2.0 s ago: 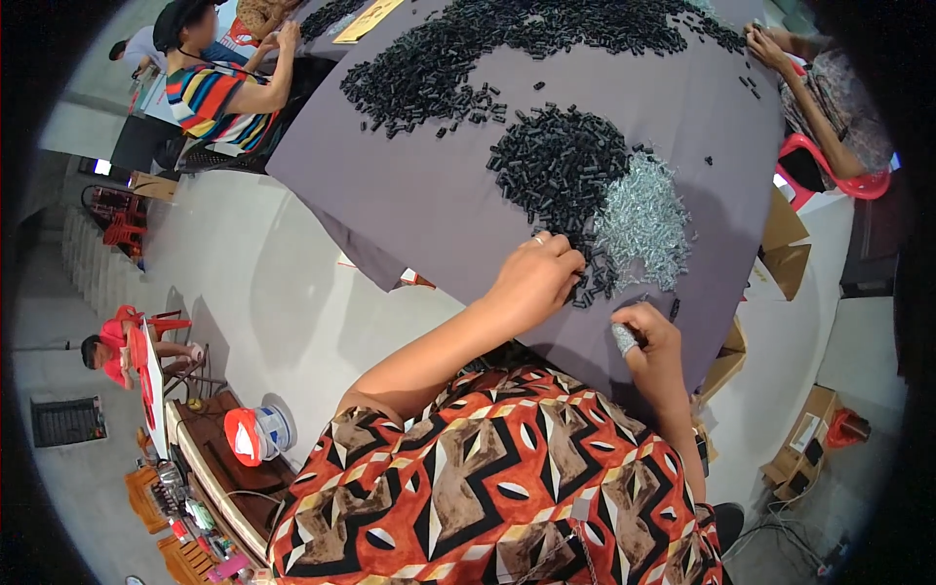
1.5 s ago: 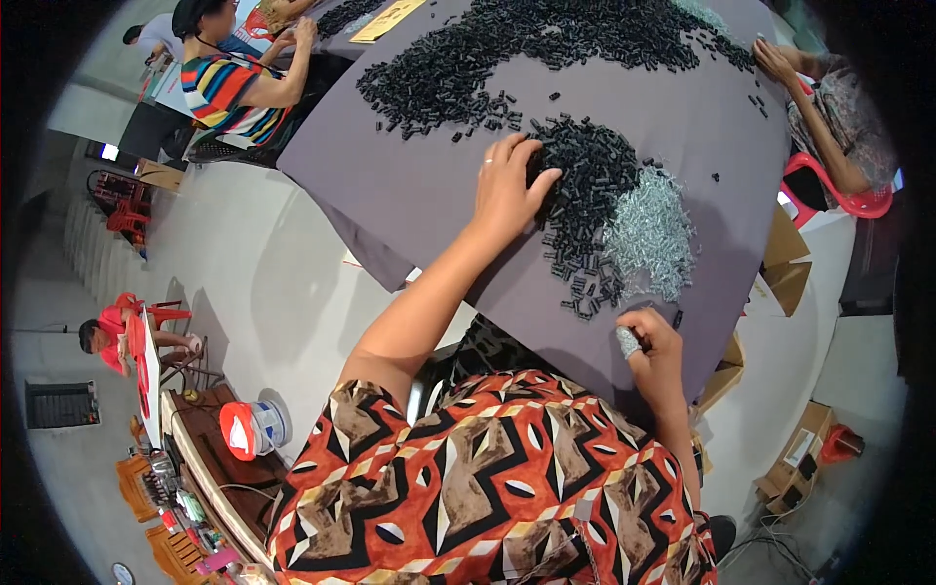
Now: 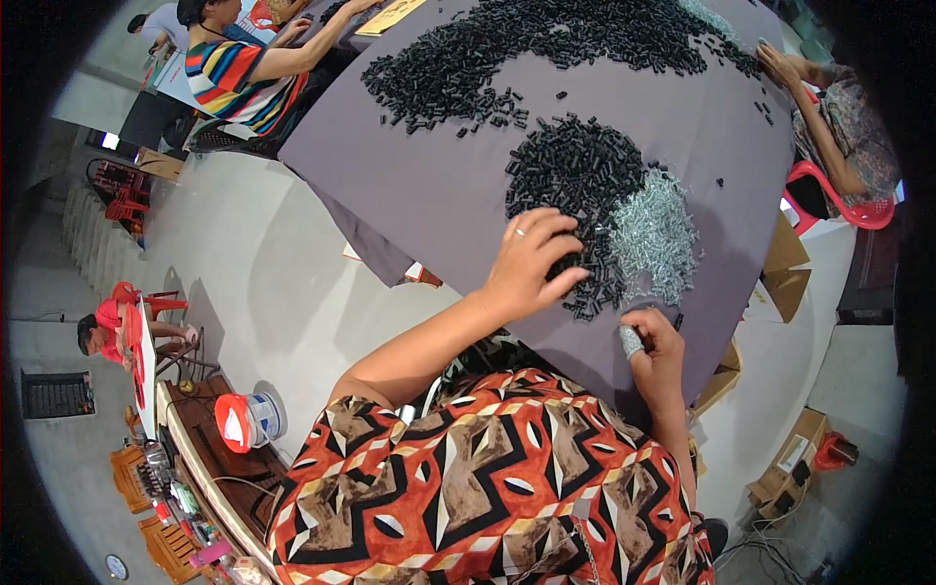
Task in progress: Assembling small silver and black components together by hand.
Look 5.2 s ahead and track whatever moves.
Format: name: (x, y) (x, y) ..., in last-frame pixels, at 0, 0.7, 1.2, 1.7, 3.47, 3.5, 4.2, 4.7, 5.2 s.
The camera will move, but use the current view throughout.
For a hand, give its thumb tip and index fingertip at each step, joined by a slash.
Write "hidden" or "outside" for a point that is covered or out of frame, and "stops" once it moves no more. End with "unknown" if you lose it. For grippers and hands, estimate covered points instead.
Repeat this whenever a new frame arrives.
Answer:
pile of black plastic components: (575, 187) (580, 197) (572, 210) stops
small black plastic sleeve: hidden hidden hidden (522, 297) (604, 346) (603, 347) (583, 347) (573, 334) (584, 341)
left hand: (578, 268)/(573, 243) (571, 220)/(569, 207) (499, 237)/(503, 224) (530, 304)/(524, 286) (594, 348)/(603, 340) (592, 351)/(602, 343) (580, 355)/(580, 348) (571, 345)/(570, 335) (582, 352)/(584, 341)
right hand: (631, 337)/(629, 323) (633, 338)/(630, 323) (632, 338)/(630, 324) (631, 339)/(630, 325) (622, 363)/(617, 345) (621, 365)/(616, 347) (606, 362)/(595, 336) (602, 343)/(595, 318) (607, 359)/(601, 338)

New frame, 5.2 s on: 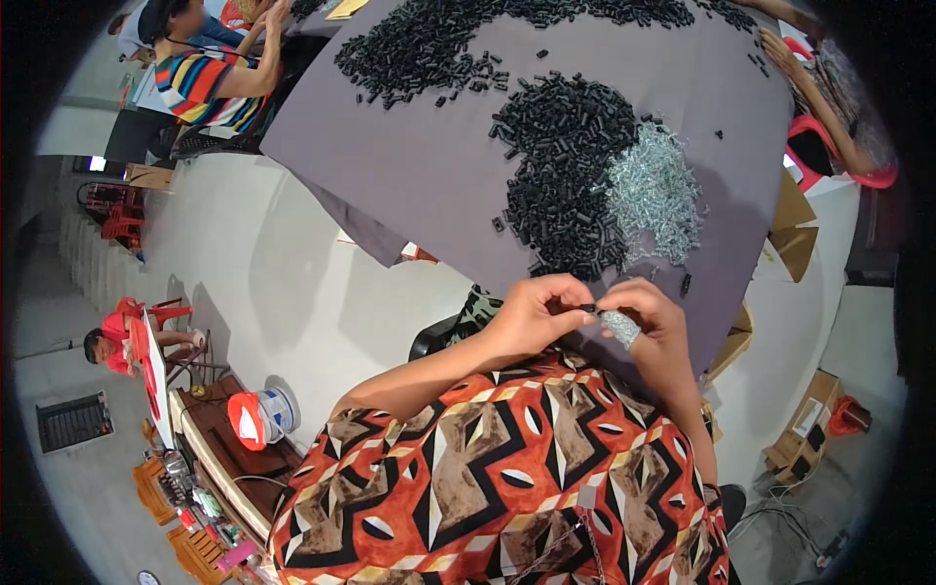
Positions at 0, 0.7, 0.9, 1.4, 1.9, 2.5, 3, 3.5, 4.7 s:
small black plastic sleeve: (588, 309) (602, 310) (601, 311) (608, 307) (607, 309) (620, 309) (619, 314) (615, 334) hidden
left hand: (586, 320)/(588, 309) (596, 320)/(603, 312) (594, 319)/(601, 312) (600, 316)/(604, 313) (603, 317)/(607, 303) (608, 313)/(614, 307) (608, 312)/(618, 316) (605, 321)/(614, 327) (512, 246)/(506, 232)
right hand: (613, 327)/(605, 305) (613, 320)/(613, 302) (617, 322)/(611, 304) (626, 320)/(618, 298) (618, 318)/(615, 305) (602, 326)/(613, 274) (596, 329)/(609, 290) (604, 337)/(604, 302) (639, 299)/(635, 275)

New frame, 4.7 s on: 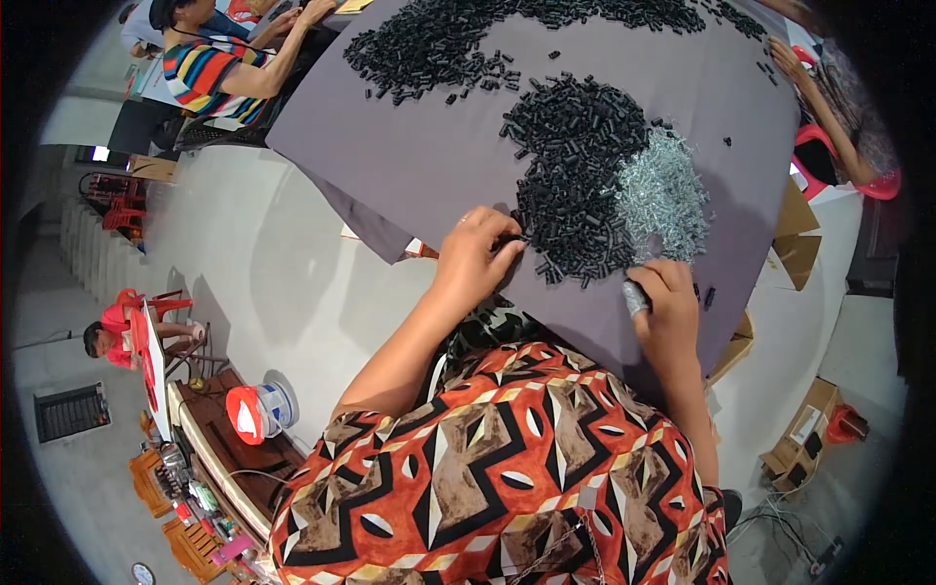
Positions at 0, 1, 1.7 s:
small black plastic sleeve: (510, 238) (564, 288) (589, 306)
left hand: (517, 246)/(511, 232) (553, 290)/(563, 287) (578, 304)/(589, 303)
right hand: (642, 302)/(639, 278) (660, 294)/(658, 273) (641, 288)/(640, 265)

